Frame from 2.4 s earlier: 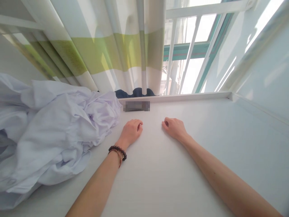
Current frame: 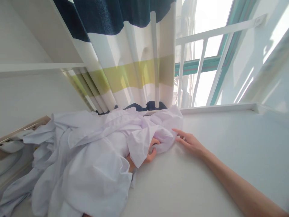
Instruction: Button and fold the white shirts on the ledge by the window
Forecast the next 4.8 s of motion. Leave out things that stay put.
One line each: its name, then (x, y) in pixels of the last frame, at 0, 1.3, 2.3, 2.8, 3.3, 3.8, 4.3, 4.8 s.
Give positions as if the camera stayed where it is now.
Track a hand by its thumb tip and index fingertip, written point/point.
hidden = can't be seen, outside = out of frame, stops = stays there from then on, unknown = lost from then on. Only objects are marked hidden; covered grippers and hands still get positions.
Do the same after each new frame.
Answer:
white button-up shirt: hidden (199, 134) (204, 136) (207, 137) (213, 134) (196, 145) (194, 150) (195, 138)
pile of white shirts: hidden (73, 161) (73, 156) (76, 147) (83, 139) (119, 130) stops
right hand: (178, 138)/(172, 129) (250, 110)/(264, 99) unknown

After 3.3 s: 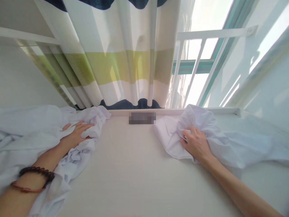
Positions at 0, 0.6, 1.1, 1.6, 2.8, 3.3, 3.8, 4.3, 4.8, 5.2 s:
white button-up shirt: (205, 137) (193, 150) (190, 154) (192, 143) (186, 145) (174, 143) (173, 138) (169, 149) (169, 142) (173, 136)
pile of white shirts: (47, 148) (103, 148) stops
left hand: (91, 133)/(93, 128) (136, 137)/(137, 129) (160, 146)/(157, 133) (147, 134)/(144, 126) (173, 144)/(168, 125) (127, 118)/(130, 114) (122, 108)/(118, 97) (156, 149)/(156, 133) (139, 129)/(144, 123) (138, 113)/(142, 108)
right hand: (184, 137)/(184, 137) (181, 122)/(178, 121) (179, 127)/(176, 123) (212, 114)/(201, 111) (199, 128)/(194, 116) (201, 131)/(198, 120) (230, 100)/(224, 99) (185, 160)/(187, 154) (203, 121)/(200, 122) (218, 105)/(212, 102)

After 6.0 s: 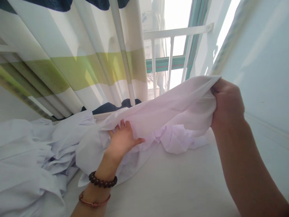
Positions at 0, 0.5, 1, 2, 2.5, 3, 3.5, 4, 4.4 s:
white button-up shirt: (156, 124) (140, 133) (142, 139) (148, 142) (153, 126) (143, 145) (162, 125) (160, 121) (155, 130)
right hand: (200, 85)/(203, 93) (194, 105)/(190, 102) (155, 121)/(153, 124) (152, 125)/(147, 124) (193, 84)/(189, 87) (140, 135)/(144, 124) (181, 87)/(170, 90) (177, 92)/(173, 94) (197, 103)/(190, 95)

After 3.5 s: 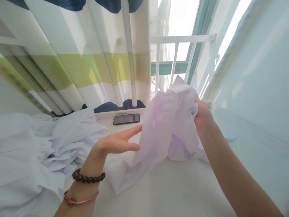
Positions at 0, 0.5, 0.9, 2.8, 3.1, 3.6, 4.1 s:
white button-up shirt: (165, 127) (164, 123) (157, 132) (153, 156) (155, 160) (154, 155) (149, 158)
left hand: (143, 147)/(152, 133) (149, 120)/(150, 119) (112, 115)/(112, 114) (111, 118)/(109, 109) (143, 155)/(144, 138) (136, 156)/(140, 150) (121, 133)/(123, 131)
right hand: (186, 91)/(175, 94) (182, 96)/(178, 97) (200, 107)/(193, 100) (185, 106)/(188, 95) (166, 148)/(164, 133) (171, 143)/(168, 133) (140, 129)/(151, 139)

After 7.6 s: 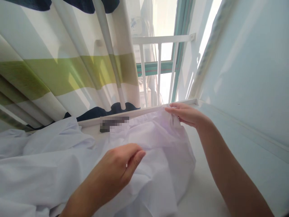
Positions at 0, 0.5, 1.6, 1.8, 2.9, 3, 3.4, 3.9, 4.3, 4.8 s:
white button-up shirt: (147, 158) (145, 155) (139, 157) (141, 160) (134, 149) (134, 147) (128, 152) (150, 170) (146, 164) (146, 165)
left hand: (144, 158)/(144, 161) (138, 170)/(137, 176) unknown

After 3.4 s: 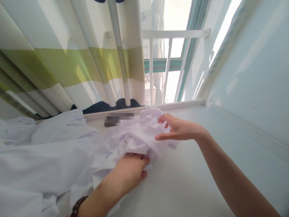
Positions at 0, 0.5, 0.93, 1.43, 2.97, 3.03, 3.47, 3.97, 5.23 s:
white button-up shirt: (133, 148) (160, 169) (151, 161) (150, 162) (145, 172) (144, 169) (140, 160) (140, 160) (144, 163)
left hand: (145, 174)/(149, 167) (102, 169)/(120, 178) (125, 130)/(119, 121) (131, 139)/(130, 133) unknown
right hand: (156, 139)/(156, 127) (232, 142)/(232, 141) (165, 113)/(164, 112) (160, 124)/(160, 123) (159, 133)/(158, 135) (161, 121)/(160, 123) (159, 130)/(158, 117) (183, 113)/(172, 118) unknown

